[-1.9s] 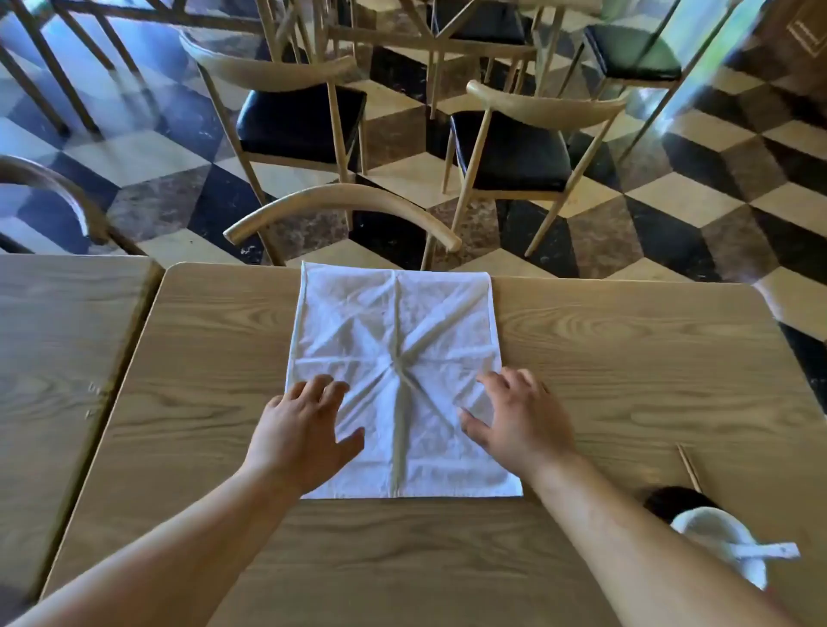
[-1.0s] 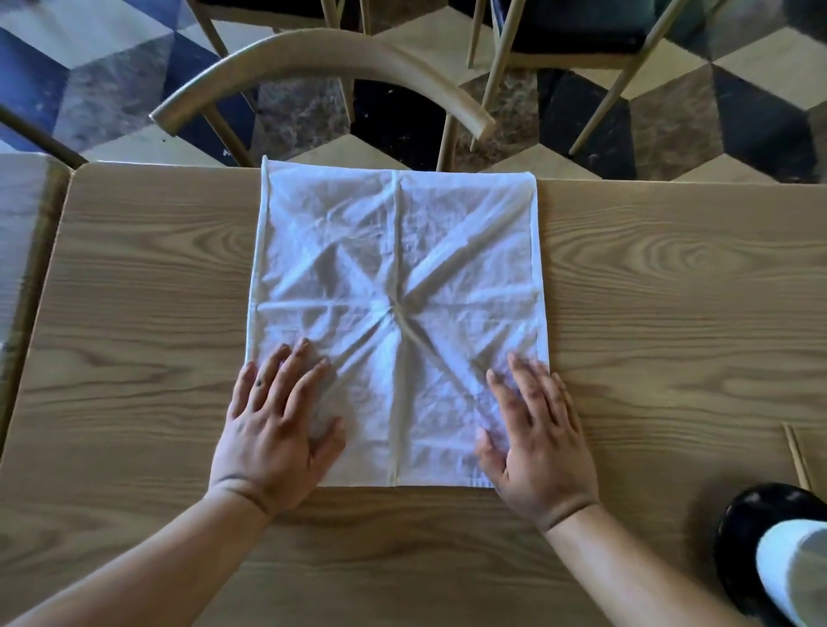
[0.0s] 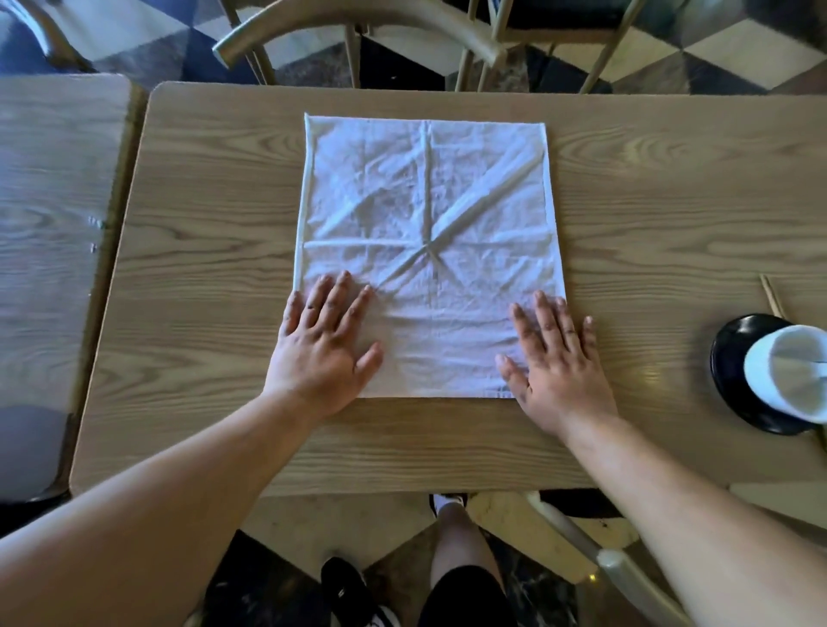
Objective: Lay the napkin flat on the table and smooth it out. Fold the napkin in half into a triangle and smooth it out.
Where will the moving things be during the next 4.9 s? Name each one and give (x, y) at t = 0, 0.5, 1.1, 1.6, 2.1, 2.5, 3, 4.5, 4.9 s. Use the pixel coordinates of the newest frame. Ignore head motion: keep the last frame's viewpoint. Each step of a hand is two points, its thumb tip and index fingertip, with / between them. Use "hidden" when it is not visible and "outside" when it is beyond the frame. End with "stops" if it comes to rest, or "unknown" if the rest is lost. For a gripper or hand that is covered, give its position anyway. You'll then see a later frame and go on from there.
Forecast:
white cloth napkin: (429, 255) (425, 298) (419, 328) (417, 338) (418, 344) (419, 339) (404, 320) (338, 264) (356, 257)
left hand: (376, 344)/(362, 285) (370, 382)/(356, 319) (366, 413)/(350, 348) (364, 423)/(348, 360) (363, 430)/(348, 365) (363, 428)/(350, 369) (307, 289)/(254, 246) (284, 267)/(244, 228) (287, 272)/(244, 228)
right hand: (505, 359)/(522, 305) (503, 399)/(522, 344) (501, 432)/(520, 373) (499, 442)/(520, 383) (513, 495)/(518, 409) (574, 492)/(561, 477) (487, 354)/(493, 352) (298, 160)/(307, 146) (407, 214)/(404, 180)

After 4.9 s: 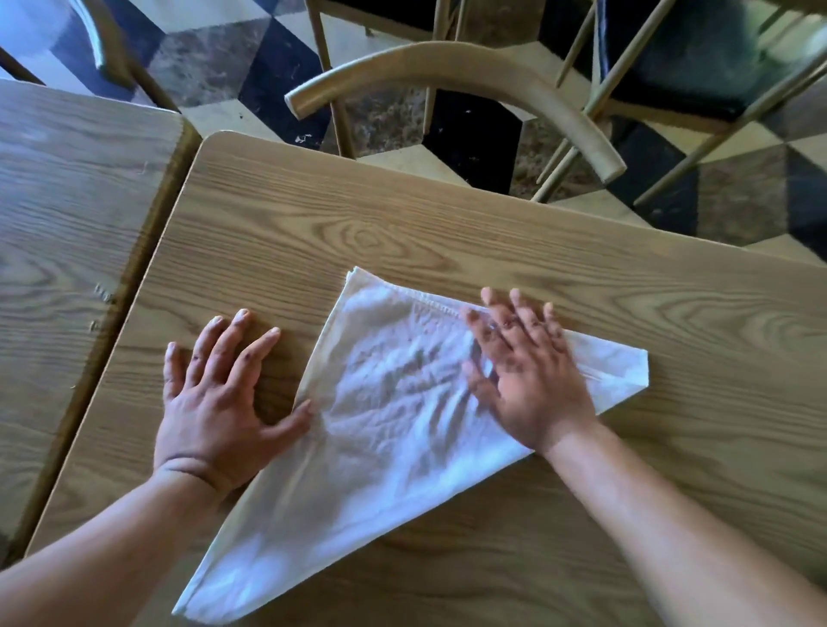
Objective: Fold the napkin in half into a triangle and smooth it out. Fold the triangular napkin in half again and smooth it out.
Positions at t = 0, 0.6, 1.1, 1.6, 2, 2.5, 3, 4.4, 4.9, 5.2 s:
white cloth napkin: (398, 416) (449, 406) (429, 400) (412, 401) (415, 399) (422, 399) (337, 462) (313, 467) (320, 461) (327, 416)
left hand: (311, 406)/(272, 333) (434, 386)/(413, 329) (341, 525)/(341, 454) (320, 531)/(317, 459) (318, 531)/(315, 459) (322, 535)/(318, 463) (223, 590)/(219, 537) (205, 595)/(194, 546) (241, 573)/(243, 556) (402, 540)/(433, 495)
right hand: (469, 363)/(473, 311) (572, 334)/(580, 284) (572, 334)/(579, 286) (478, 374)/(479, 316) (471, 414)/(462, 358) (565, 376)/(620, 352) (459, 470)/(459, 408) (375, 584)/(374, 505) (421, 567)/(421, 483) (420, 560)/(427, 486)

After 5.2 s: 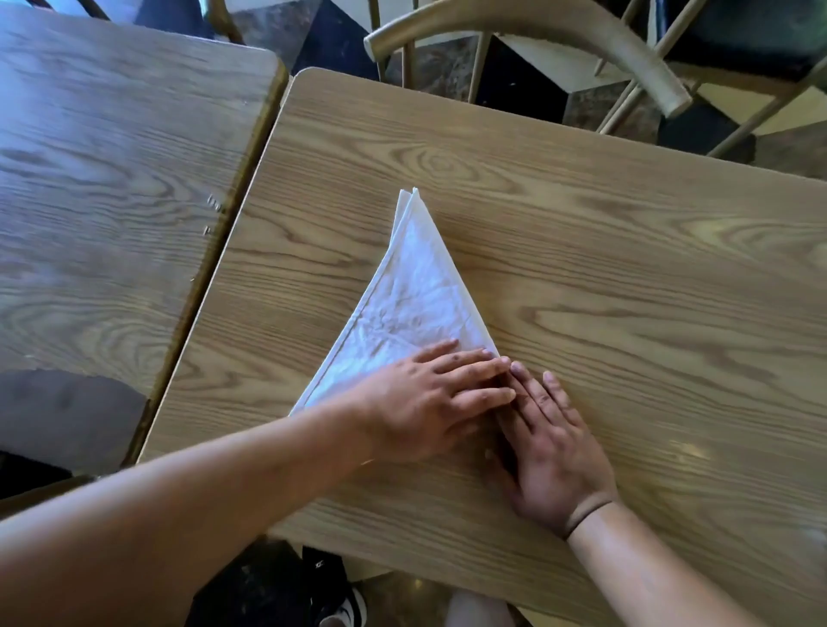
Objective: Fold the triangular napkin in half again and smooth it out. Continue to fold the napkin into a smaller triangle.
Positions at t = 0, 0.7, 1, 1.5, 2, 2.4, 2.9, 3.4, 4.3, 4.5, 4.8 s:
white cloth napkin: (407, 314) (404, 351) (402, 351) (395, 368) (347, 397) (364, 417) (375, 414) (397, 411) (497, 354) (520, 320) (518, 289)
left hand: (476, 417)/(505, 382) (422, 206)/(426, 162) (426, 208)/(429, 169) (430, 226)/(426, 209) (255, 450)/(271, 456) (306, 490)/(300, 442) (349, 459)/(330, 411) (380, 440)/(378, 379) (491, 376)/(456, 350) (486, 304)/(429, 245) (479, 281)/(425, 231)
right hand: (489, 444)/(495, 381) (489, 457)/(494, 380) (488, 456)/(492, 379) (479, 379)/(510, 321) (372, 440)/(361, 433) (330, 514)/(337, 452) (456, 491)/(479, 413) (459, 492)/(478, 413) (562, 318)/(570, 317) (589, 263)/(598, 262) (567, 223)/(568, 224)

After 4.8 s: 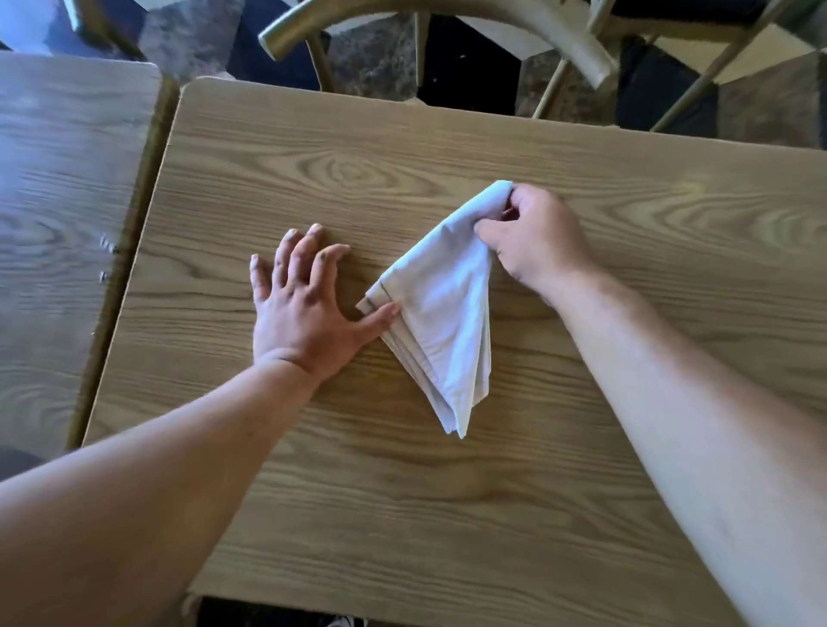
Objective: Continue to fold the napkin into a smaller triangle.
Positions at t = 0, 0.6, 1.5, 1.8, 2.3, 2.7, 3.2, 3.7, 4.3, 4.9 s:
white cloth napkin: (443, 304) (437, 346) (409, 332) (439, 346) (436, 346) (414, 324) (440, 349) (423, 341) (445, 349) (457, 377)
left hand: (396, 303)/(341, 251) (374, 304)/(341, 252) (388, 305)/(343, 255) (388, 306)/(342, 255) (390, 306)/(342, 257) (495, 409)/(508, 354) (403, 331)/(409, 277) (403, 332)/(411, 280) (405, 333)/(408, 291) (437, 345)/(431, 341)
right hand: (486, 228)/(489, 227) (459, 428)/(452, 412) (399, 386)/(434, 306) (441, 415)/(476, 347) (444, 414)/(476, 344) (451, 418)/(473, 351) (445, 415)/(473, 344) (416, 385)/(449, 315) (451, 407)/(485, 336) (465, 393)/(496, 332)

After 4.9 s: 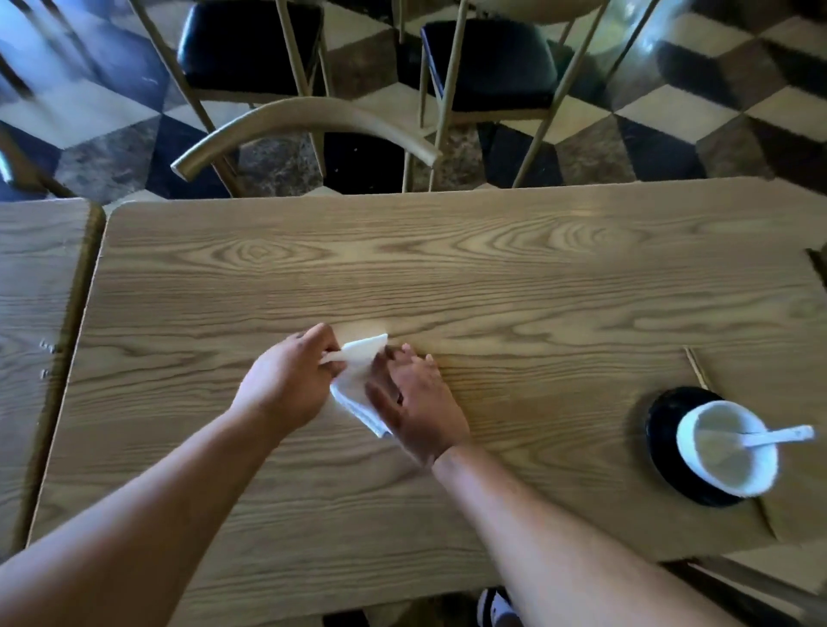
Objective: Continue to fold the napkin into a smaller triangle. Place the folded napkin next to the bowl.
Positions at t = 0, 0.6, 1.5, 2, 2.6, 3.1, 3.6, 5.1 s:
white cloth napkin: (358, 381) (606, 398) outside outside outside outside outside (823, 423)
left hand: (339, 361)/(331, 357) (561, 376)/(565, 360) (821, 378)/outside outside outside outside outside (822, 397)/(825, 375)
right hand: (363, 389)/(385, 344) (632, 420)/(614, 426) outside outside outside outside outside (813, 446)/outside

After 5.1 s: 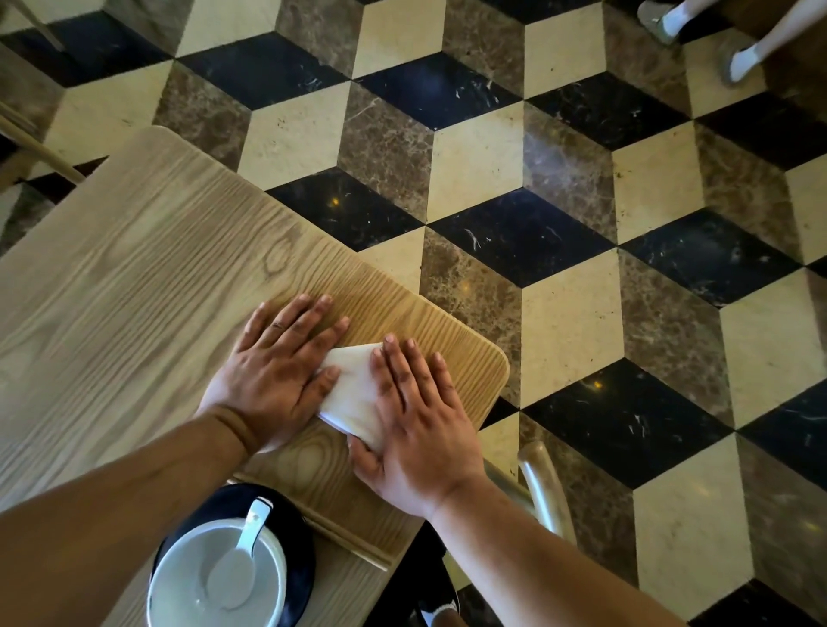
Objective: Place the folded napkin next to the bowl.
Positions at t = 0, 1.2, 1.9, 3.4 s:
left hand: (331, 366)/(338, 319) (325, 357)/(314, 302) (324, 355)/(314, 300) (338, 358)/(340, 307)

